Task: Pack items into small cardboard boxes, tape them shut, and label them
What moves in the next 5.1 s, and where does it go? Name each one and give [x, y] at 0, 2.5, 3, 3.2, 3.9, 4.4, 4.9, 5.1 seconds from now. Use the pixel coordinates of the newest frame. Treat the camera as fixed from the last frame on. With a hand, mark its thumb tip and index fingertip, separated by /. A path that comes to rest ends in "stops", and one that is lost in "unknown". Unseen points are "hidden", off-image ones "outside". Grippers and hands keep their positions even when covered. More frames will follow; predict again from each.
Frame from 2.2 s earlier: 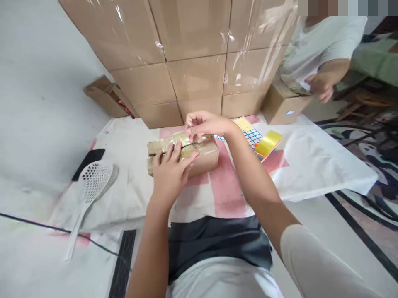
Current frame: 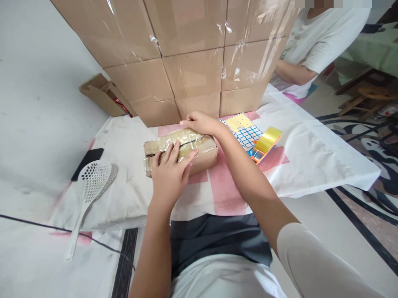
small taped cardboard box: [182, 153] [192, 140] stops
sheet of blue-bordered labels: [244, 132] [232, 129] [235, 127] [233, 127] [239, 123] stops
right hand: [180, 123]/[192, 126] [233, 135]/[230, 136] [228, 121]/[224, 119] [224, 119]/[220, 116] [202, 102]/[197, 90] [195, 108]/[188, 99] [196, 107]/[191, 101] [196, 107]/[192, 102]

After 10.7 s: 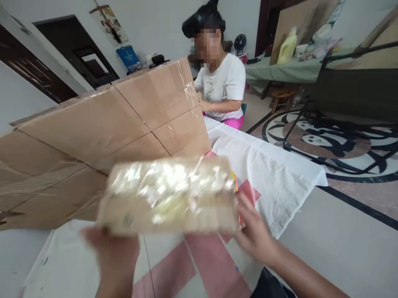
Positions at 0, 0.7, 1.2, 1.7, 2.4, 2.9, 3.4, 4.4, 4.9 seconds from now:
small taped cardboard box: [169, 199] [245, 144] [242, 140] [222, 131] stops
small cardboard box with flaps: [0, 221] [0, 221] [0, 221] [0, 221] [0, 221] [1, 211] outside [57, 290] outside
red snack packet: hidden hidden hidden hidden [73, 210] [73, 210] [59, 213] outside [150, 218]
right hand: [228, 218]/[222, 193] [252, 173]/[263, 156] [246, 161]/[254, 148] [224, 147]/[226, 143] [103, 258]/[118, 251] [112, 247]/[122, 247] [110, 242]/[119, 241] outside [169, 242]/[180, 234]

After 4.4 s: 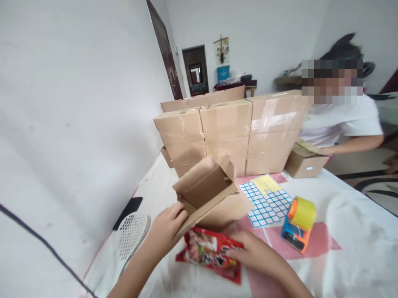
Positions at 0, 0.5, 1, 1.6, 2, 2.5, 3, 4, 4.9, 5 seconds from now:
small cardboard box with flaps: [208, 195] [229, 224] [223, 222] [229, 209] [228, 211] [225, 216] [232, 228] [237, 237] stops
red snack packet: [210, 253] [259, 192] [228, 211] [228, 211] [228, 211] [228, 211] [228, 211] hidden hidden hidden
yellow tape roll: [303, 213] [303, 213] [303, 213] [303, 213] [303, 213] [303, 213] [303, 213] [303, 230] outside outside
orange and blue tape dispenser: [295, 233] [295, 233] [295, 233] [295, 233] [295, 233] [295, 233] [295, 233] [290, 254] [271, 278] [268, 282]
left hand: [187, 222]/[186, 221] [195, 230]/[205, 226] [192, 233]/[200, 227] [207, 235]/[204, 220] [206, 232]/[200, 220] [209, 227]/[193, 210] [209, 215]/[198, 196] [268, 274]/[273, 265] outside [196, 251]/[202, 249]
right hand: [227, 258]/[228, 262] [279, 212]/[279, 215] [247, 219]/[240, 205] [280, 211]/[276, 195] [263, 216]/[250, 200] [252, 212]/[249, 183] [253, 212]/[246, 188] [309, 239]/[295, 231] unknown

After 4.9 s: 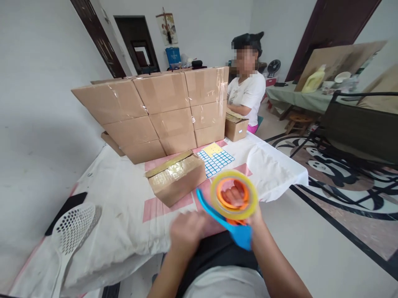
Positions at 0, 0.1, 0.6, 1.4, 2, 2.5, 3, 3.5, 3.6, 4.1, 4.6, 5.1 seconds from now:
small cardboard box with flaps: [177, 177] [177, 177] [177, 177] [177, 177] [177, 177] [172, 174] [173, 170] [173, 174] stops
yellow tape roll: [221, 208] [220, 216] [216, 249] [216, 249] [216, 249] [216, 249] [216, 249] [215, 252] [217, 250] [226, 237] [223, 220] [215, 207]
orange and blue tape dispenser: [207, 200] [205, 203] [196, 215] [221, 179] stops
left hand: [191, 214]/[193, 218] [142, 200]/[150, 199] [174, 224]/[177, 224] [171, 223]/[168, 216] [182, 213]/[171, 205] [185, 196]/[182, 188] [187, 189]/[181, 174] [199, 263]/[202, 246] [199, 256]/[202, 245] [206, 238]/[205, 238] [190, 231]/[190, 228] [173, 235]/[174, 228]

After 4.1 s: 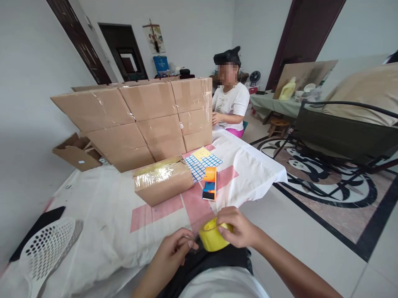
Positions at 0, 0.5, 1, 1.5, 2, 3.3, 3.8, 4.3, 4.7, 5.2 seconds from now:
yellow tape roll: [213, 235] [210, 218] [202, 206] [194, 174] [194, 170] [192, 185] [192, 185] [192, 185] [172, 195] [166, 197]
orange and blue tape dispenser: [210, 184] [210, 184] [210, 184] [210, 184] [210, 184] [205, 197] [199, 193] [194, 195] [184, 190] [184, 194]
left hand: [195, 239]/[195, 240] [179, 233]/[180, 231] [162, 239]/[163, 233] [186, 208]/[186, 209] [187, 201]/[188, 202] [186, 229]/[184, 228] [184, 238]/[181, 235] [183, 245]/[182, 242] stops
right hand: [218, 228]/[221, 234] [210, 215]/[216, 218] [206, 220]/[196, 207] [200, 177]/[195, 176] [203, 173]/[195, 173] [208, 186]/[207, 193] [198, 185]/[199, 193] [182, 197]/[184, 199] [174, 193]/[177, 196] [177, 190]/[178, 191]

